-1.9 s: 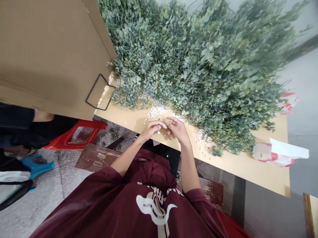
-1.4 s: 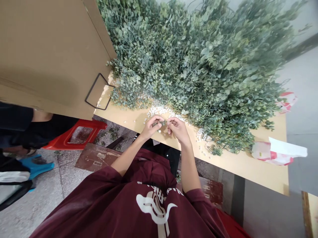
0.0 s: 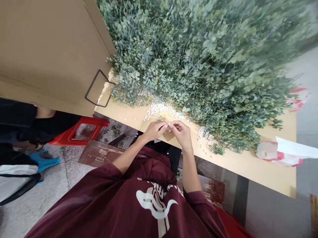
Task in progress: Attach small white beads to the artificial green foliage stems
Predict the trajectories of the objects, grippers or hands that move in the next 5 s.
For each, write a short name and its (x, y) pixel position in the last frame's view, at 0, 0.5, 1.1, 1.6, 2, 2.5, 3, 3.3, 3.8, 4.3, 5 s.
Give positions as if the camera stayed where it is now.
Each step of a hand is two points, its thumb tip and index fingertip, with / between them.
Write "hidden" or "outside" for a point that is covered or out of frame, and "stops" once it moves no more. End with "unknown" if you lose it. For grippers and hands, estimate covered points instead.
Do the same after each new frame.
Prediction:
left hand: (168, 126)/(166, 131) (167, 124)/(165, 130) (167, 125)/(165, 130) (167, 124)/(165, 130) (167, 124)/(165, 130) (168, 126)/(165, 132) (168, 127)/(165, 132) (168, 126)/(164, 131) (165, 123)/(163, 129) (162, 122)/(160, 129) (168, 125)/(162, 122)

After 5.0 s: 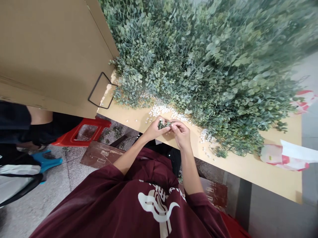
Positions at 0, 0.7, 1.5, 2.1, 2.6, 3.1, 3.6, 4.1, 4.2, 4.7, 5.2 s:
left hand: (170, 127)/(164, 124) (169, 127)/(170, 125) (169, 127)/(169, 127) (169, 128)/(169, 128) (168, 127)/(169, 127) (168, 127)/(169, 126) (169, 125)/(169, 126) (169, 126)/(169, 127) (168, 126)/(169, 127) (168, 126)/(167, 126) (167, 124)/(167, 125)

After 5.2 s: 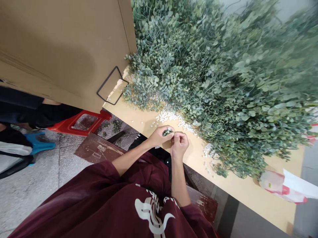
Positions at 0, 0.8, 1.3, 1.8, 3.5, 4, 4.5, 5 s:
left hand: (174, 134)/(174, 134) (177, 139)/(176, 138) (198, 156)/(206, 147) (199, 110)/(196, 109) unknown
right hand: (177, 133)/(176, 136) (180, 142)/(177, 139) (218, 185)/(214, 186) (214, 186)/(209, 185) (181, 137)/(179, 133) (187, 138)/(184, 135) (187, 141)/(184, 138) (184, 140)/(182, 137)

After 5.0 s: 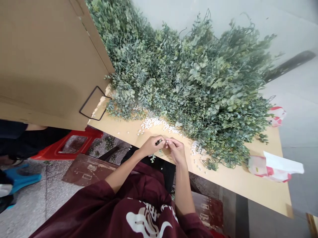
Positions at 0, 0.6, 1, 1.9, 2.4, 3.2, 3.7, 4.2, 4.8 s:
small green foliage sprig: (157, 147) (157, 148) (157, 147) (156, 146) (157, 140) (158, 141) (162, 142) (163, 143) (160, 144)
left hand: (165, 142)/(165, 146) (165, 143)/(164, 147) (166, 142)/(165, 146) (163, 138)/(163, 142) (156, 132)/(160, 129) (164, 138)/(163, 130) (167, 144)/(169, 134) (167, 143)/(168, 140) (166, 142)/(165, 143)
right hand: (168, 141)/(166, 139) (168, 141)/(168, 142) (168, 139)/(168, 142) (165, 140)/(163, 139) (168, 133)/(168, 132) (169, 142)/(169, 142) (173, 141)/(171, 139) (175, 141)/(172, 140) (172, 143)/(174, 140)

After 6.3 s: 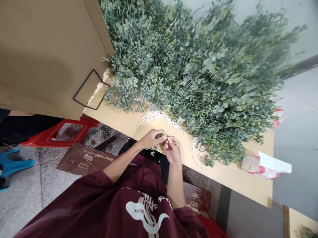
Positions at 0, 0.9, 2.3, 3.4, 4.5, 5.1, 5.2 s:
small green foliage sprig: (158, 139) (160, 140) (159, 139) (166, 137) (161, 135) stops
small white bead: hidden hidden hidden (178, 132) (175, 138) (170, 138) (170, 138)
left hand: (167, 138)/(166, 140) (169, 139)/(167, 140) (167, 136)/(165, 139) (168, 139)/(169, 136) (168, 138)/(167, 134) (169, 139)/(166, 139) (168, 138)/(166, 139)
right hand: (169, 139)/(168, 140) (169, 138)/(168, 142) (170, 140)/(168, 136) (178, 130)/(178, 130) (176, 139)/(176, 138) (171, 138)/(170, 139) (171, 138)/(170, 139)

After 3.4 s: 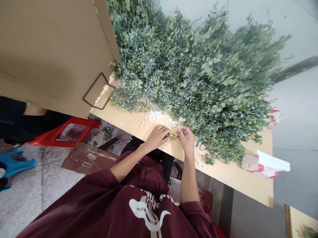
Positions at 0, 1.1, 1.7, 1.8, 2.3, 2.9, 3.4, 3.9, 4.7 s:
small green foliage sprig: (168, 136) (163, 133) stops
small white bead: (179, 131) (176, 136) (172, 136) (171, 136) (171, 134) (169, 134) stops
right hand: (179, 129)/(179, 129) (177, 137)/(177, 136) (173, 136)/(172, 137) (172, 136)/(171, 137) (171, 134)/(171, 137) stops

